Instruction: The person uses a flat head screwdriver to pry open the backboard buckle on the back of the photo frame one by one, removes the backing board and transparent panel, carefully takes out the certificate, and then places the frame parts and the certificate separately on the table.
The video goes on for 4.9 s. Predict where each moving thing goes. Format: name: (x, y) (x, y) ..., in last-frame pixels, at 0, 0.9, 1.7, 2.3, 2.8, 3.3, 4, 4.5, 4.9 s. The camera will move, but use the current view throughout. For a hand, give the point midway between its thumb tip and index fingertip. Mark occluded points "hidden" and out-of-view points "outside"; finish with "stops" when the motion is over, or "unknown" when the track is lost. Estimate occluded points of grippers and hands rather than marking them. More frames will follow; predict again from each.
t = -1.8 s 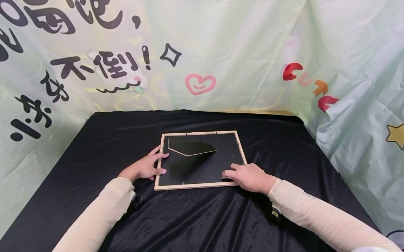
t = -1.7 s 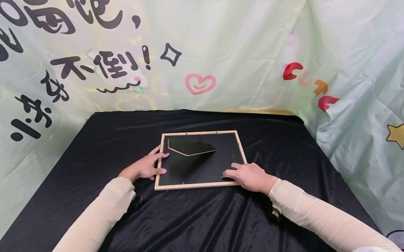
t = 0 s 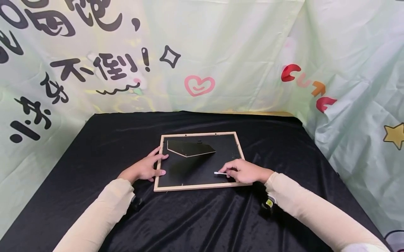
yellow-handled flat head screwdriver: (231, 175) (198, 178) (200, 176) (197, 176) (199, 179) (198, 177) (199, 178) stops
right hand: (227, 175) (197, 180) (194, 182) (192, 182) (191, 189) (191, 181) (191, 186) stops

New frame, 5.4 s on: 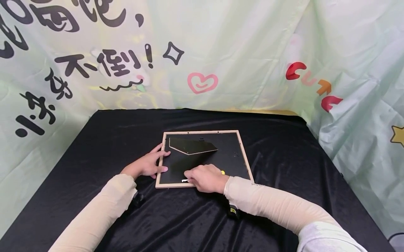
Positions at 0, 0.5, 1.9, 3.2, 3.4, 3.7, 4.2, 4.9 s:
yellow-handled flat head screwdriver: (203, 176) (202, 177) (199, 178) (195, 153) (194, 150) (189, 148) (187, 148) (183, 146)
right hand: (194, 183) (195, 183) (192, 185) (188, 146) (188, 147) (184, 146) (181, 145) (176, 140)

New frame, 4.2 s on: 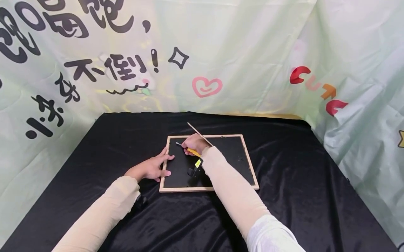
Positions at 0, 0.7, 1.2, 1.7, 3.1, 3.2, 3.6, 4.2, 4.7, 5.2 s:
left hand: (175, 167) (175, 166) (175, 167) (175, 167) (169, 157) stops

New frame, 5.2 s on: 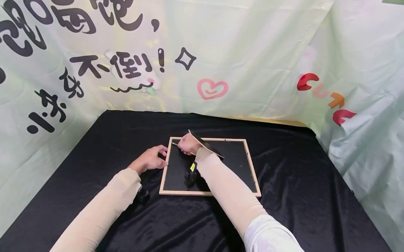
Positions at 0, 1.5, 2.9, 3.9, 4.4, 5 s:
yellow-handled flat head screwdriver: (187, 150) (193, 173) (301, 177) stops
black backing board with stand: (186, 166) (186, 166) (186, 166) (186, 166) (186, 166) (210, 171)
left hand: (171, 158) (172, 159) (172, 163) (171, 166) (171, 166) (170, 171)
right hand: (183, 148) (183, 167) (294, 170) (297, 162) (266, 162) (262, 166)

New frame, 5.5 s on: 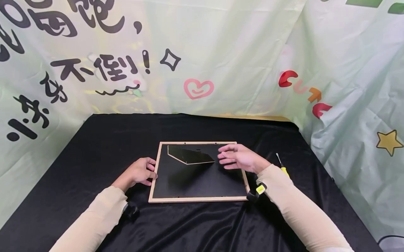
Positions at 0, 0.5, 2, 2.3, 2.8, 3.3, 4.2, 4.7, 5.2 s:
black backing board with stand: (199, 170) (198, 170) (212, 156) (230, 150) (254, 133) (264, 130) (266, 133) stops
left hand: (159, 173) (160, 172) (161, 168) (160, 170) (159, 171) (158, 171) (159, 170) (159, 169) (165, 164)
right hand: (224, 153) (198, 159) (225, 128) (244, 121) (275, 112) (286, 116) (285, 119) (285, 114) (270, 130)

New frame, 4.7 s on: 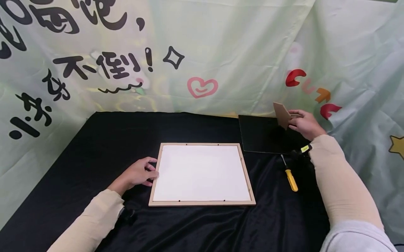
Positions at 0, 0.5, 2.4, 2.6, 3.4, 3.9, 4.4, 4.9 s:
pink-bordered certificate: (201, 173) (201, 173) (201, 135) (190, 121) (196, 154) (204, 139) (201, 128) (200, 131)
left hand: (161, 169) (167, 164) (174, 162) (172, 156) (155, 148) (165, 150) (168, 133) (167, 135)
right hand: (291, 114) (276, 131) (248, 148) (231, 162) (236, 151) (244, 136) (236, 122) (236, 134)

